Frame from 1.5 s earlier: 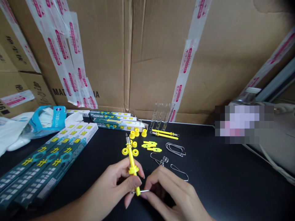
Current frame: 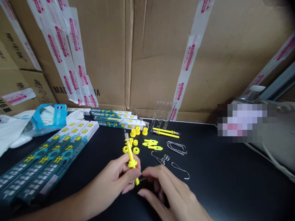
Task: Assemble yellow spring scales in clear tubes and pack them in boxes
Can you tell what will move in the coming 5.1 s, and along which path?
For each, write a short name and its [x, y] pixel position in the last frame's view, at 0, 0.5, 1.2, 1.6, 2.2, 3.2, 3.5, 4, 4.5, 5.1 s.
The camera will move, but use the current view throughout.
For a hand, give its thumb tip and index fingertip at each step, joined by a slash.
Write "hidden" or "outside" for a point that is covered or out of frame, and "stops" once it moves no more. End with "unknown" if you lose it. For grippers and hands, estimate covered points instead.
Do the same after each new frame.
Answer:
yellow rod with spring and cap: [132, 159] [137, 168] [136, 166] [135, 163] [134, 162] [139, 163] [140, 161] [137, 162] [134, 161] [134, 162]
metal wire hook: [142, 180] [141, 190] [140, 191] [141, 188] [141, 187] [142, 188] [140, 186] [142, 183] [142, 183] [142, 190]
left hand: [146, 165]/[139, 171] [145, 176]/[141, 186] [140, 173]/[142, 179] [142, 171]/[139, 181] [142, 170]/[138, 180] [141, 173]/[137, 180] [142, 171]/[137, 179] [149, 164]/[142, 172] [145, 166]/[138, 174] [143, 167]/[137, 179]
right hand: [144, 187]/[142, 182] [151, 184]/[147, 196] [149, 188]/[146, 200] [147, 185]/[144, 198] [153, 183]/[149, 200] [153, 187]/[146, 201] [152, 182]/[146, 197] [142, 176]/[146, 193] [143, 178]/[148, 191] [144, 193]/[150, 197]

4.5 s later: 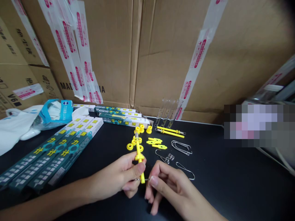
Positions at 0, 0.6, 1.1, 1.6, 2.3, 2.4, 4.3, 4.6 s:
yellow rod with spring and cap: [140, 158] [139, 159] [140, 162] [140, 162] [143, 166] [143, 166] [137, 160] [130, 160]
metal wire hook: [147, 180] [147, 187] [146, 189] [145, 186] [147, 193] [147, 193] hidden hidden
left hand: [151, 163]/[143, 171] [149, 164]/[141, 176] [149, 167]/[141, 178] [150, 165]/[141, 175] [161, 173]/[145, 183] [161, 173]/[145, 183] [154, 187]/[144, 171] [154, 186]/[141, 174]
right hand: [149, 176]/[153, 188] [150, 190]/[155, 195] [147, 194]/[151, 186] [169, 191]/[150, 183] [155, 195]/[156, 200] [156, 195]/[157, 201] unknown

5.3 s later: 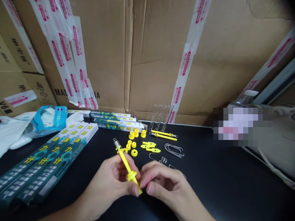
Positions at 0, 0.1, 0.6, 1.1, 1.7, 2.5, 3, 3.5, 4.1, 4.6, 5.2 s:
yellow rod with spring and cap: [128, 167] [126, 165] [129, 168] [130, 183] [139, 190] [139, 186] [141, 177] [138, 174] [133, 178] [136, 187] [138, 186]
metal wire hook: [143, 187] [146, 181] [153, 173] [150, 175] [147, 182] [143, 181] [140, 173] [141, 171] [139, 168] [142, 175] [142, 186]
left hand: [146, 192]/[133, 171] [145, 190]/[132, 171] [135, 167]/[131, 155] [140, 180]/[145, 168] [135, 190]/[152, 182] [135, 188]/[141, 187] [143, 172]/[137, 177] [135, 171]/[137, 166] [137, 178]/[137, 191] [139, 185]/[140, 197] [142, 189]/[139, 196]
right hand: [143, 188]/[142, 188] [143, 189]/[140, 184] [144, 183]/[141, 170] [145, 185]/[139, 171] [146, 196]/[138, 165] [148, 187]/[140, 171] [149, 180]/[144, 186] [146, 185]/[134, 188] [155, 184]/[150, 198] [157, 181]/[143, 168] [152, 187]/[148, 193]

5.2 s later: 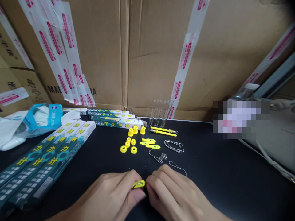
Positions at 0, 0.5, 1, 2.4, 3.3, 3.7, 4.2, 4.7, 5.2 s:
yellow rod with spring and cap: [138, 184] [139, 184] [137, 182] [140, 204] [140, 215] [141, 211] [139, 183] [135, 177] [135, 174]
metal wire hook: [142, 184] [142, 183] [139, 180] hidden [134, 220] [133, 220] [141, 191] [142, 186] [146, 177]
left hand: [143, 187]/[139, 195] [139, 187]/[138, 195] [137, 185]/[137, 201] [130, 197]/[126, 216] [127, 201]/outside [127, 203]/[126, 220] [132, 178]/[136, 195] [128, 174]/[144, 175] [131, 172]/[138, 178]
right hand: [153, 185]/[149, 191] [152, 186]/[156, 206] [150, 183]/[156, 201] unknown

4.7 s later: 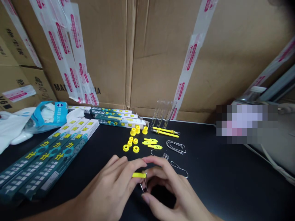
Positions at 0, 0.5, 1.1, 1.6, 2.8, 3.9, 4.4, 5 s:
yellow rod with spring and cap: [137, 175] [138, 172] [133, 169] [128, 169] [133, 155] [125, 151] [127, 166] [126, 172]
metal wire hook: [144, 184] [148, 175] [150, 179] [154, 174] [153, 173] [144, 171] [140, 181] [133, 198]
left hand: [131, 172]/[146, 174] [134, 170]/[140, 176] [139, 169]/[132, 171] [132, 173]/[129, 166] [128, 143]/[130, 142] [128, 139]/[127, 146] [136, 147]/[132, 158] [138, 153]/[132, 163]
right hand: [145, 198]/[143, 161] [144, 181]/[140, 164] [144, 181]/[140, 172] [147, 172]/[145, 172] [147, 169]/[146, 172] [148, 170]/[143, 167] [153, 174]/[152, 176] [160, 170]/[157, 162]

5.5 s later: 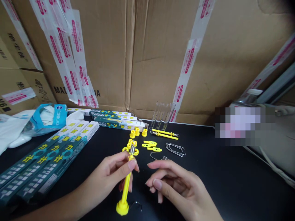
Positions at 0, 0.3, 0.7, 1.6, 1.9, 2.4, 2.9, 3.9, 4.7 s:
yellow rod with spring and cap: [127, 180] [127, 182] [127, 181] [130, 165] [130, 165] [131, 163] [134, 163] [128, 167] [131, 164]
metal wire hook: [136, 205] [136, 212] [131, 216] [145, 203] [145, 204] [147, 204] [149, 196] [102, 215] [107, 215]
left hand: [138, 160]/[137, 172] [137, 159]/[143, 169] [138, 158]/[143, 163] [135, 155]/[134, 152] [137, 156]/[132, 149] [132, 148]/[132, 149] [131, 148]/[133, 148] [139, 165]/[142, 163] [136, 161]/[137, 163]
right hand: [152, 177]/[147, 169] [155, 173]/[154, 191] [158, 169]/[156, 157] [140, 198]/[138, 186] [141, 194]/[139, 185] [139, 192]/[141, 184] [144, 185]/[148, 182] [161, 148]/[159, 148] [160, 147]/[160, 147]

